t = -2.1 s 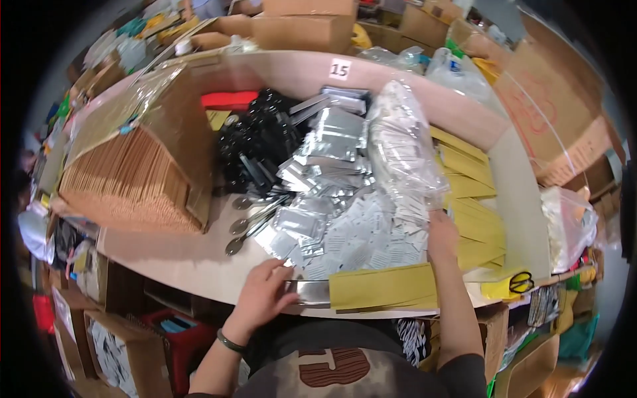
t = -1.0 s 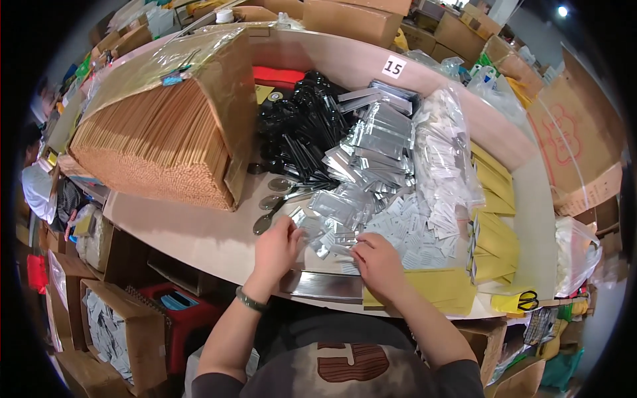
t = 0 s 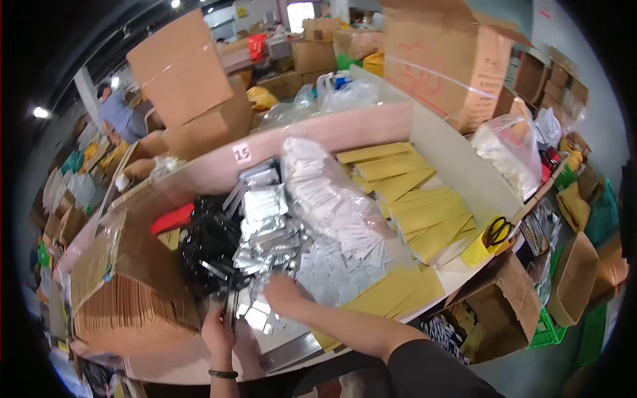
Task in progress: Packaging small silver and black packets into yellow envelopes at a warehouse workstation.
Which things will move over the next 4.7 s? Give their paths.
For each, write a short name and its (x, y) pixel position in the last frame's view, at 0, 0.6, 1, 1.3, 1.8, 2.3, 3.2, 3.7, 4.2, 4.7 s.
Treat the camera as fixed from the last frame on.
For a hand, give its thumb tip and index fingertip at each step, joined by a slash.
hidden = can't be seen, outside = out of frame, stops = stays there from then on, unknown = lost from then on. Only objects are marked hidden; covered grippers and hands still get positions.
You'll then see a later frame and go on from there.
metal scoop: (290, 352) (290, 352) (290, 352) (290, 352) (290, 352) (290, 352) (302, 343) (388, 337) (315, 334) (311, 343)
yellow envelope: (383, 301) (383, 301) (383, 301) (383, 301) (383, 301) (385, 305) (374, 299) (420, 206) stops
yellow envelope: hidden hidden hidden hidden hidden hidden (420, 295) (390, 297) (387, 297) (358, 315)
black plastic spoon: (224, 306) (255, 337) (277, 352) (277, 349) (277, 349) (277, 349) hidden hidden hidden hidden
small silver and white packets: (256, 324) (261, 355) (267, 344) (278, 348) (278, 348) (278, 348) hidden hidden hidden hidden
left hand: (227, 317)/(224, 310) (253, 350)/(255, 349) (287, 350)/(281, 349) (145, 298)/(141, 298) (121, 309)/(117, 299) (250, 356)/(249, 357) (301, 355)/(285, 340) (361, 366)/(364, 340) (309, 362)/(293, 339) (316, 354)/(299, 326)
right hand: (273, 297)/(274, 294) (299, 353)/(288, 346) (322, 348)/(303, 338) (322, 345)/(310, 338) (333, 356)/(313, 337) (347, 345)/(326, 337) (330, 341)/(322, 337) (353, 337)/(345, 320) (342, 322)/(350, 322) (372, 234)/(368, 228)

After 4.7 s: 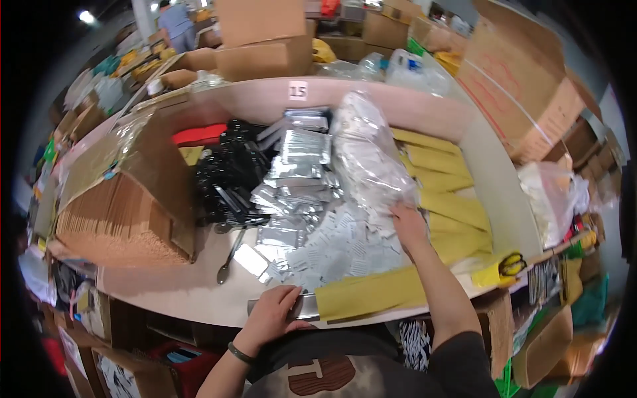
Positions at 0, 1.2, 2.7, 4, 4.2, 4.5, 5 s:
metal scoop: (304, 307) (287, 309) (287, 309) (316, 292) (384, 328) (316, 263) (308, 289)
yellow envelope: (371, 294) (371, 294) (383, 288) (452, 253) (458, 229) stops
yellow envelope: hidden hidden hidden (378, 291) (402, 286) (395, 286) (394, 283)
black plastic spoon: (231, 257) (229, 275) (293, 312) hidden hidden hidden hidden
small silver and white packets: hidden (272, 249) (301, 303) hidden hidden hidden hidden
left hand: (305, 321)/(298, 286) (228, 292)/(226, 287) (186, 297)/(187, 296) (305, 333)/(294, 314) (348, 347)/(359, 323) (310, 296)/(298, 288) (292, 320)/(284, 296)
right hand: (395, 217)/(393, 210) (281, 255)/(280, 249) (335, 322)/(318, 313) (396, 273)/(400, 261) (347, 313)/(349, 294) (329, 300)/(346, 297) (335, 299)/(355, 300)

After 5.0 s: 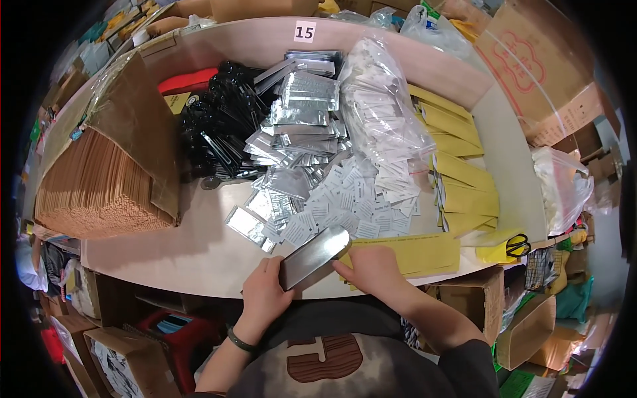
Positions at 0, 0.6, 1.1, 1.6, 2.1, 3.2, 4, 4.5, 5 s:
metal scoop: (313, 257) (301, 276) (284, 276) (271, 281) stops
yellow envelope: (408, 255) (383, 266) (383, 266) (383, 266) (383, 266) (383, 266) (383, 266) (397, 259) (386, 260)
black plastic spoon: hidden hidden hidden hidden hidden (248, 257) (279, 282) stops
small silver and white packets: hidden hidden hidden hidden (289, 187) (269, 279) (292, 278) stops
left hand: (290, 288)/(281, 262) (291, 298)/(295, 256) (257, 289)/(248, 264) (220, 192)/(229, 175) (213, 179)/(214, 175) (238, 274)/(240, 264) (126, 180)/(125, 183) (109, 178)/(112, 170) (241, 283)/(237, 281)
right hand: (338, 265)/(358, 267) (335, 249)/(339, 247) (410, 191)/(410, 182) (306, 245)/(310, 242) (306, 189)/(307, 185) (285, 285)/(273, 275) (318, 290)/(305, 280) (342, 287)/(327, 278) (325, 290)/(308, 275)

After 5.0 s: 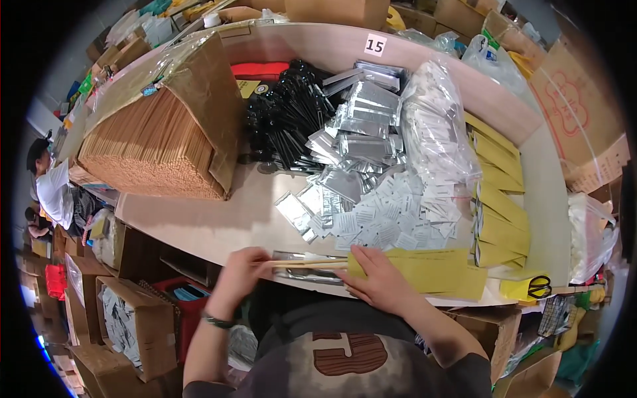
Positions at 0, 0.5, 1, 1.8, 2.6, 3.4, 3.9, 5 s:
metal scoop: (310, 269) (310, 269) (322, 237) (343, 272) (312, 267) stops
yellow envelope: (416, 271) (410, 273) (457, 248) (505, 214) stops
yellow envelope: hidden hidden (402, 273) (437, 272) (414, 272) stops
black plastic spoon: hidden hidden hidden hidden hidden hidden (255, 178) (280, 235)
left hand: (272, 267)/(269, 264) (345, 282)/(339, 254) (294, 275)/(286, 259) (308, 287)/(316, 256) outside (272, 167)/(279, 155) (268, 186)/(270, 183) (278, 258)/(283, 252)
right hand: (352, 290)/(339, 271) (349, 288)/(348, 267) (447, 236)/(452, 227) (377, 260)/(385, 264) (449, 201)/(450, 194) (348, 223)/(353, 222) (349, 240)/(349, 234) (373, 177)/(374, 175)

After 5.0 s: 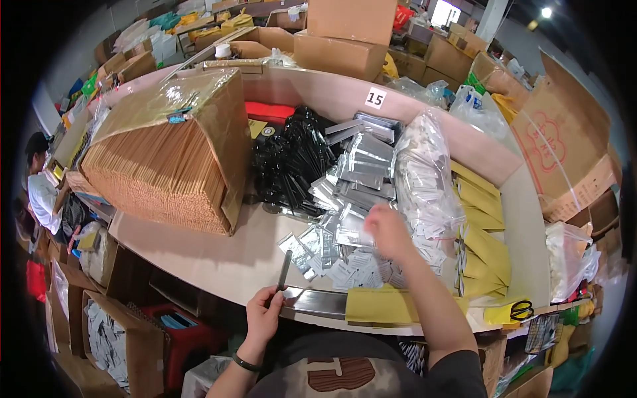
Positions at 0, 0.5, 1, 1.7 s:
black plastic spoon: (283, 274) (273, 277) (274, 279) (301, 292)
small silver and white packets: (355, 231) (344, 229) (334, 246) (317, 300)
left hand: (280, 294)/(284, 289) (272, 296)/(276, 291) (268, 297)/(270, 290) (296, 289)/(293, 285)
right hand: (370, 224)/(370, 222) (357, 233)/(360, 228) (342, 251)/(348, 247) (335, 318)/(326, 304)

